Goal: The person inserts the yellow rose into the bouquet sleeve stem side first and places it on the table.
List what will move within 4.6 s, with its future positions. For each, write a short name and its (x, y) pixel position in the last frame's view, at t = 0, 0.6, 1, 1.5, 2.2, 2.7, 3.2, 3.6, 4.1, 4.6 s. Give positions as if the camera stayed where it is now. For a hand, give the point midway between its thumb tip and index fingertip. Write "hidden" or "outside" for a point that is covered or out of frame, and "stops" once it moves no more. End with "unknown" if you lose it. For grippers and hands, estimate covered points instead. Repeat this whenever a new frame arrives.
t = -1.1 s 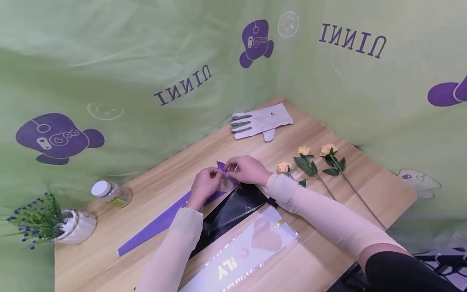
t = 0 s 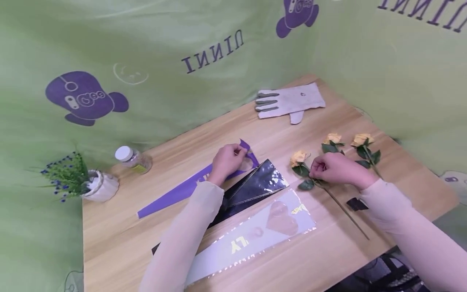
yellow rose with leafy stem: (312, 176) (297, 111) (299, 113) (295, 114) (284, 123) (284, 126) (276, 134) (272, 138) (267, 140) (265, 140)
left hand: (246, 152) (247, 152) (249, 152) (250, 152) (251, 150) (254, 150) (257, 149) (257, 147) stops
right hand: (313, 174) (303, 105) (302, 108) (299, 110) (288, 121) (285, 126) (278, 134) (272, 137) (266, 141) (277, 134)

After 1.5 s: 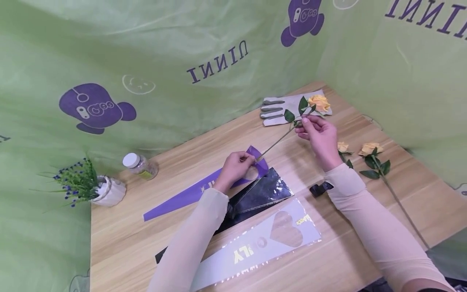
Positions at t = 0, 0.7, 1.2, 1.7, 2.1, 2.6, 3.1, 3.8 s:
yellow rose with leafy stem: (300, 122) (288, 131) (288, 134) (280, 142) (276, 146) (271, 148) (268, 148) (265, 154)
left hand: (255, 159) (255, 158) (258, 157) (261, 156) (261, 154) stops
right hand: (303, 118) (292, 129) (289, 134) (282, 142) (276, 145) (270, 149) (281, 142) (275, 155)

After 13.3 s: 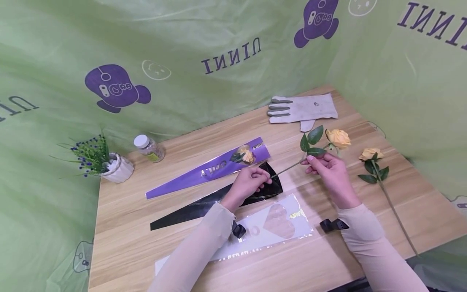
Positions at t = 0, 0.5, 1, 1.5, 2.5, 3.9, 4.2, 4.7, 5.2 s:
yellow rose with leafy stem: (309, 157) (307, 158) (303, 162) (297, 162) (293, 163) (291, 171) (289, 173) (288, 171) (285, 173)
right hand: (309, 157) (306, 159) (301, 163) (297, 164) (293, 166) (289, 173) (289, 177) (289, 168) (290, 171)

